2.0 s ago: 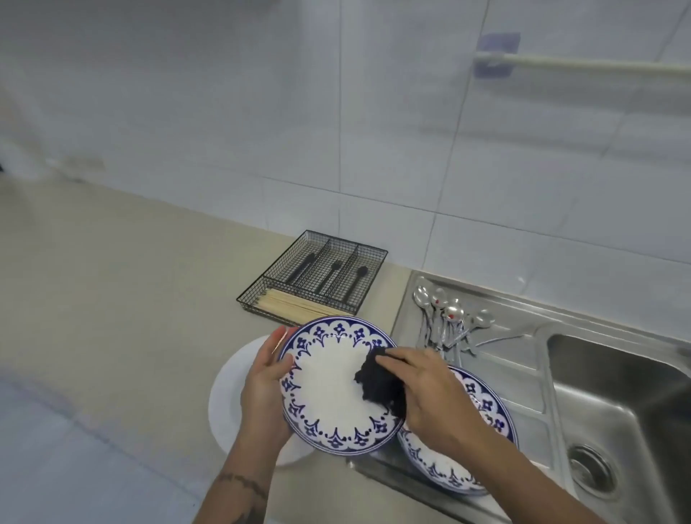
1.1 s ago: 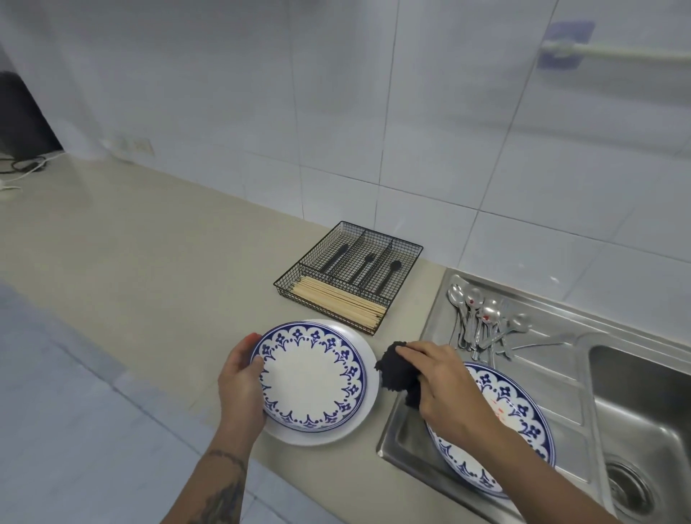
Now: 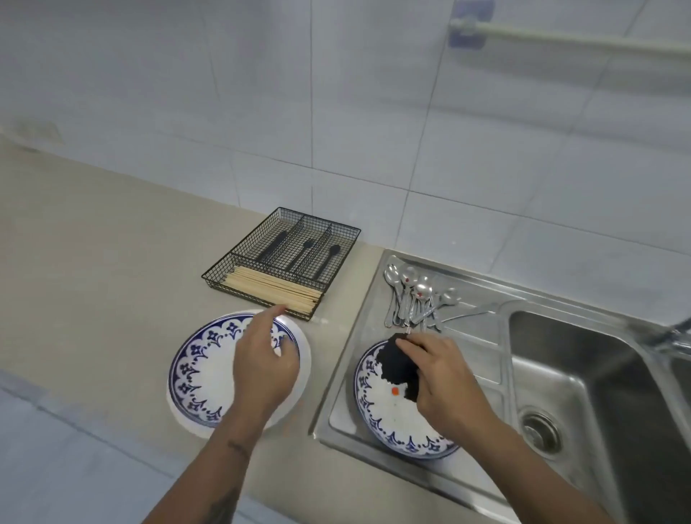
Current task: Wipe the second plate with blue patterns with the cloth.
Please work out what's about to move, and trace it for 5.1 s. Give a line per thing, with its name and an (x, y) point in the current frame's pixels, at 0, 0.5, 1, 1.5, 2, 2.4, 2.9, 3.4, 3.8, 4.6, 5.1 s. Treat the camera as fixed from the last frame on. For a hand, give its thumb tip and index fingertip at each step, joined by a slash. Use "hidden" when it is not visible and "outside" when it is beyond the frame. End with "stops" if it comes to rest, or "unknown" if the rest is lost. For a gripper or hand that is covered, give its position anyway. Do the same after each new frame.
blue patterned plate: (408, 400) (428, 394) (446, 394) (609, 389) outside outside outside outside outside outside (688, 378)
black cloth: (397, 364) (475, 414) (476, 423) (589, 400) (632, 416) (681, 408) (663, 390) (641, 402) (659, 390) (616, 348) (594, 345)
left hand: (285, 337)/(286, 307) (365, 399)/(379, 354) (387, 384)/(382, 333) (500, 368)/(507, 311) (615, 381)/(618, 327) (636, 364)/(634, 316) (652, 359)/(653, 307) (661, 347)/(688, 298) (652, 335)/(669, 292) (589, 331)/(584, 302) (572, 337)/(574, 305)
right hand: (417, 375)/(400, 338) (498, 440)/(477, 395) (504, 445)/(482, 403) (609, 437)/(593, 417) (659, 439)/(633, 388) outside/(663, 387) (668, 406)/(671, 364) (658, 421)/(633, 379) (665, 414)/(655, 367) (612, 363)/(608, 320) (580, 370)/(582, 322)

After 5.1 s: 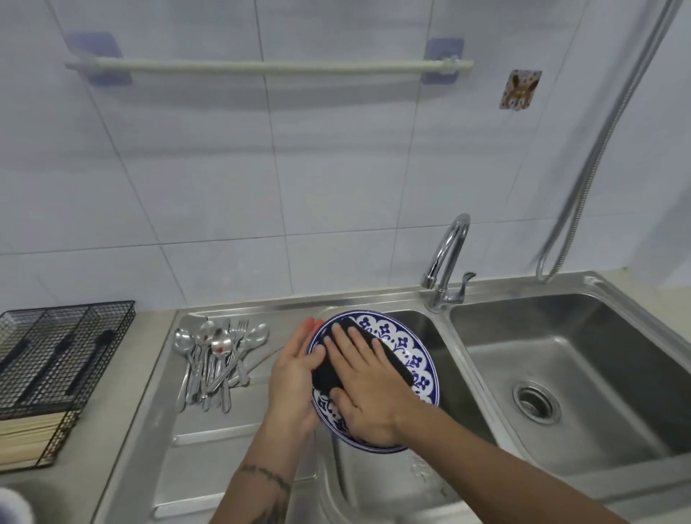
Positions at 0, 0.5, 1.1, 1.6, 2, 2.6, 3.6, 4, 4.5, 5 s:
blue patterned plate: (374, 378) (351, 360) (339, 350) (339, 356) (340, 346) (343, 352) (329, 355) (342, 373) (328, 343) (332, 343)
black cloth: (340, 354) (356, 336) (343, 379) (348, 350) (314, 376) (325, 316) (334, 390) (345, 344) (338, 368) (362, 342)
left hand: (324, 354)/(318, 320) (310, 339)/(303, 310) (298, 336)/(292, 309) (297, 334)/(294, 307) (296, 324)/(289, 298) (303, 328)/(297, 296) (295, 335)/(284, 306) (311, 349)/(302, 317) (291, 336)/(276, 309) (289, 320)/(290, 293)
right hand: (333, 388)/(327, 335) (360, 359)/(363, 314) (356, 393)/(346, 358) (363, 351)/(356, 334) (328, 395)/(309, 367) (329, 349)/(325, 305) (338, 407)/(328, 383) (346, 364)/(345, 331) (354, 401)/(342, 365) (378, 371)/(363, 354)

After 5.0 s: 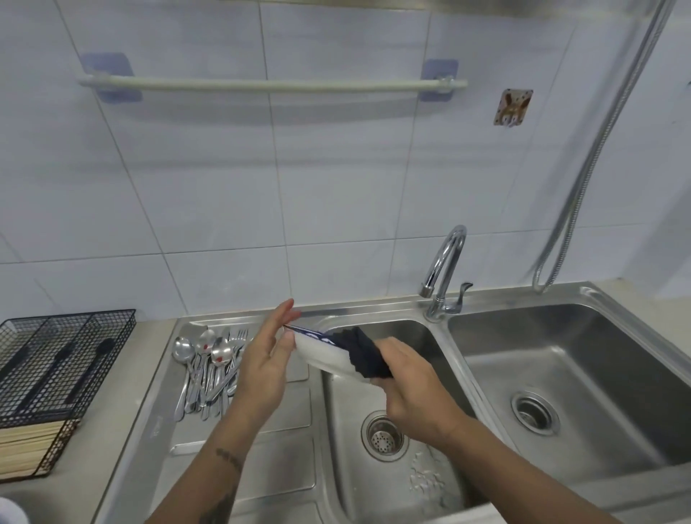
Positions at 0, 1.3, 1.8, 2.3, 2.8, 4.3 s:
blue patterned plate: (333, 351) (356, 356) (378, 316) (324, 364) (303, 371) (305, 422)
black cloth: (362, 350) (377, 326) (380, 351) (329, 313) (337, 342) (310, 372)
left hand: (290, 328)/(291, 301) (316, 313)/(312, 293) (324, 295)/(326, 285) (277, 314)/(271, 293) (247, 333)/(239, 317) (299, 341)/(286, 311)
right hand: (378, 379)/(363, 362) (392, 333)/(393, 290) (377, 393)/(372, 339) (349, 320)/(335, 283) (358, 346)/(342, 310) (327, 359)/(309, 321)

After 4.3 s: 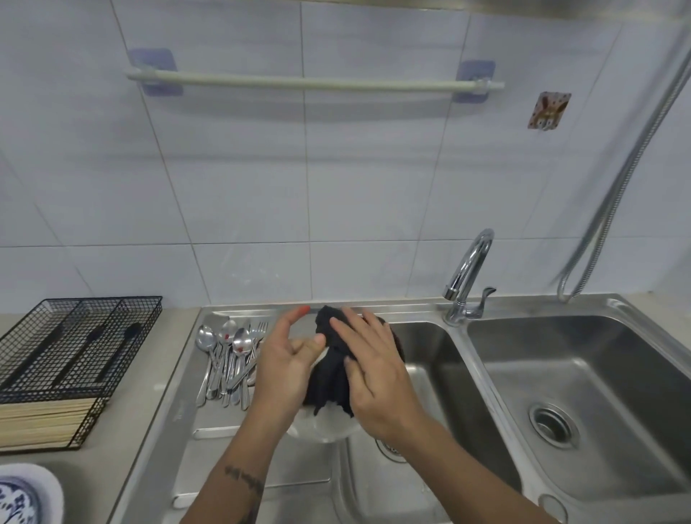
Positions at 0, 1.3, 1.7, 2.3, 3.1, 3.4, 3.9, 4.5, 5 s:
blue patterned plate: (327, 416) (314, 379) (336, 391) (327, 403) (172, 455) outside outside outside outside
black cloth: (335, 367) (352, 407) (321, 397) (315, 401) (217, 444) (154, 450) (123, 480) (172, 457) (177, 466)
left hand: (324, 336)/(312, 305) (279, 378)/(268, 323) (292, 377)/(289, 333) (282, 380)/(277, 344) (107, 452)/(93, 407) outside outside outside outside
right hand: (352, 355)/(335, 317) (368, 396)/(340, 374) (324, 410)/(319, 366) (321, 416)/(312, 365) (237, 452)/(188, 432) (129, 476)/(82, 460) (80, 506)/(27, 498) (131, 502)/(112, 465) (96, 504)/(115, 461)

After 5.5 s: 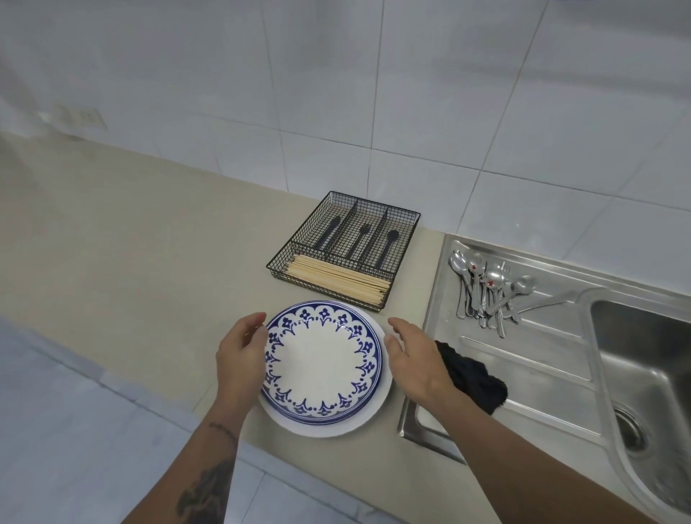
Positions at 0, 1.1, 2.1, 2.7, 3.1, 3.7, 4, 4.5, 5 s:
blue patterned plate: (322, 419) (296, 449) (153, 281) (217, 238) (236, 232) (243, 225) (237, 217) stops
blue patterned plate: (321, 360) (312, 376) (186, 245) (238, 213) (255, 208) (260, 202) stops
plain white plate: (327, 430) (305, 460) (158, 293) (218, 246) (236, 240) (241, 231) (294, 212) stops
left hand: (262, 330)/(268, 317) (258, 351)/(265, 327) (143, 216)/(150, 202) (205, 193)/(212, 183) (224, 192)/(229, 179) (228, 180)/(235, 172) (218, 179)/(222, 167) (244, 205)/(248, 194) (360, 325)/(376, 319)
right hand: (386, 333)/(388, 316) (372, 358)/(373, 325) (222, 235)/(230, 217) (264, 202)/(265, 195) (277, 194)/(281, 188) (270, 185)/(289, 183) (268, 190)/(291, 178) (304, 264)/(316, 249) (461, 414)/(463, 384)

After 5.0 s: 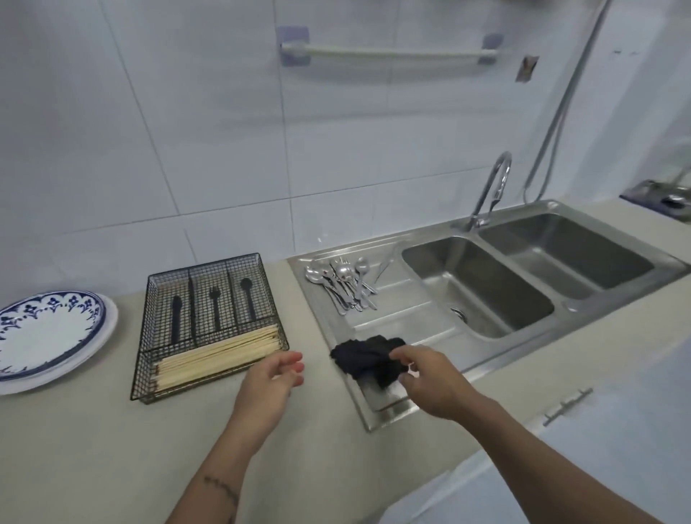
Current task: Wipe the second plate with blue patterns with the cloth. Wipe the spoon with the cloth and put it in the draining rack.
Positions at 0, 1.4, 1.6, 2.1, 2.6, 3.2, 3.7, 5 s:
black cloth: (369, 359) (406, 293) (406, 301) (404, 299) (403, 288) (389, 280) (395, 279) (397, 285)
metal spoon: (360, 276) (360, 276) (360, 276) (361, 284) (368, 289) (370, 289) (380, 289) (373, 309)
left hand: (292, 374)/(303, 358) (366, 291)/(359, 278) (366, 291)/(358, 278) (368, 288)/(359, 281) (372, 288)/(364, 289) (373, 295)/(375, 284) (382, 284)/(385, 296) (386, 310)/(392, 305)
right hand: (404, 375)/(390, 355) (424, 290)/(412, 279) (424, 299)/(409, 284) (427, 297)/(408, 284) (421, 285)/(408, 275) (411, 289)/(396, 275) (420, 284)/(398, 269) (421, 296)/(403, 277)

